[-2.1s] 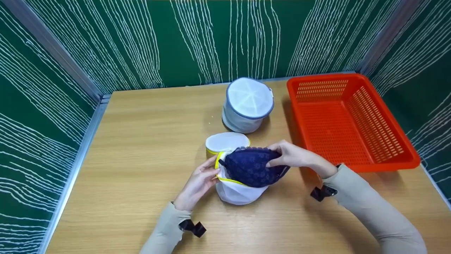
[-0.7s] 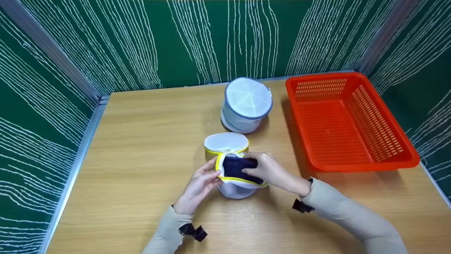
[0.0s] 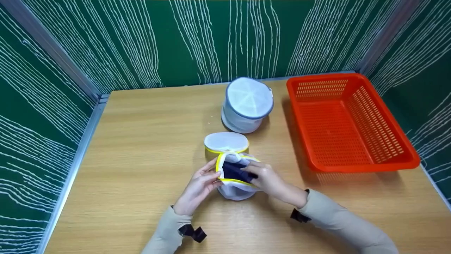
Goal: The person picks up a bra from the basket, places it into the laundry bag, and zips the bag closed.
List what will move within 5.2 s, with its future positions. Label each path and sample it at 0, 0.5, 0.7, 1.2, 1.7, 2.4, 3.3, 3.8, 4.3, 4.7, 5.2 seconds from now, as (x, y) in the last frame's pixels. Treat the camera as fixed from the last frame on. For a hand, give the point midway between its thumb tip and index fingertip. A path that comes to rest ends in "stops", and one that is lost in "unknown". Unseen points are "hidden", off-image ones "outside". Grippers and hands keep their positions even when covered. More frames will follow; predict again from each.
dark navy lace bra: (237, 173) (234, 173) (233, 173) (241, 176) (241, 176) (240, 175) (241, 182) (240, 186) stops
left hand: (228, 165) (230, 166) (228, 166) (227, 165) (225, 165) (221, 166) (221, 171) (213, 160) (216, 150) (219, 152) (215, 153)
right hand: (254, 173) (245, 176) (242, 178) (252, 168) (273, 163) (276, 165) (278, 157) (270, 144) unknown

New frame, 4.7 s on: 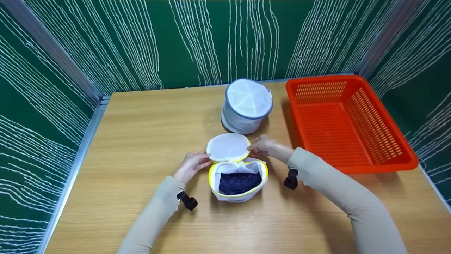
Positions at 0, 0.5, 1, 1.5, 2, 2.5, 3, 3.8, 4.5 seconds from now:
white mesh laundry bag with yellow zipper: (236, 176) (235, 174) (236, 172) (238, 171) (240, 174) (242, 173) (241, 177) (244, 182) (245, 185)
left hand: (219, 153) (215, 154) (213, 147) (215, 143) (221, 152) (227, 168) (225, 173) (229, 179) (232, 186)
right hand: (257, 147) (255, 146) (256, 140) (261, 138) (267, 140) (269, 146) (267, 150) (252, 152) (254, 158)

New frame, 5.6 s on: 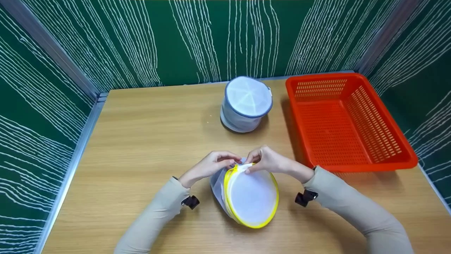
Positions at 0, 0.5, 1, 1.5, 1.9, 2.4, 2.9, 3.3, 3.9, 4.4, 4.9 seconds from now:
white mesh laundry bag with yellow zipper: (247, 194) (246, 193) (247, 194) (248, 193) (251, 187) (253, 182) (257, 175) (257, 173) (253, 172) (247, 170) (246, 169)
left hand: (246, 159) (246, 164) (243, 165) (240, 165) (235, 166) (233, 172) (241, 189) (246, 194) (231, 178) (223, 164) (223, 155)
right hand: (253, 168) (254, 169) (255, 169) (256, 167) (261, 159) (265, 153) (273, 146) (275, 145) (271, 139) (254, 143) (243, 145)

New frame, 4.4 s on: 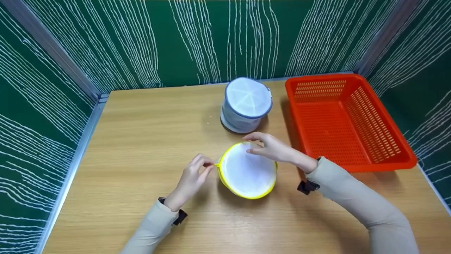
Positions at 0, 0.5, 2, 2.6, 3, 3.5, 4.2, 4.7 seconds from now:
white mesh laundry bag with yellow zipper: (247, 171) (246, 169) (250, 171) (254, 167) (255, 163) (253, 163) (255, 166) (253, 167)
left hand: (223, 165) (223, 156) (229, 168) (231, 176) (237, 182) (246, 189) (248, 192) (239, 189)
right hand: (254, 144) (243, 146) (250, 147) (259, 138) (263, 135) (263, 136) (267, 140) (269, 141)

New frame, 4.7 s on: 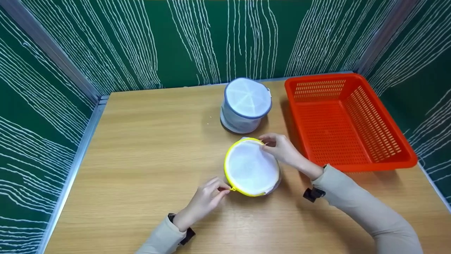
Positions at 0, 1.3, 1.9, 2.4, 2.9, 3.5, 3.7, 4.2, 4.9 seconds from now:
left hand: (239, 189) (221, 165) (221, 159) (224, 163) (230, 174) (237, 184) (239, 185) (241, 186) (233, 174)
right hand: (269, 141) (237, 144) (235, 142) (240, 144) (245, 140) (247, 139) (246, 140) (246, 139) (258, 136)

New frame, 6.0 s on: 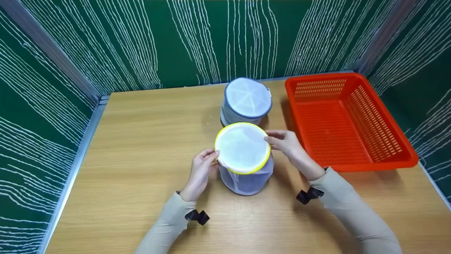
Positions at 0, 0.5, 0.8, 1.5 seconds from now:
white mesh laundry bag with yellow zipper: (245, 158) (243, 149) stops
left hand: (228, 150) (227, 139) stops

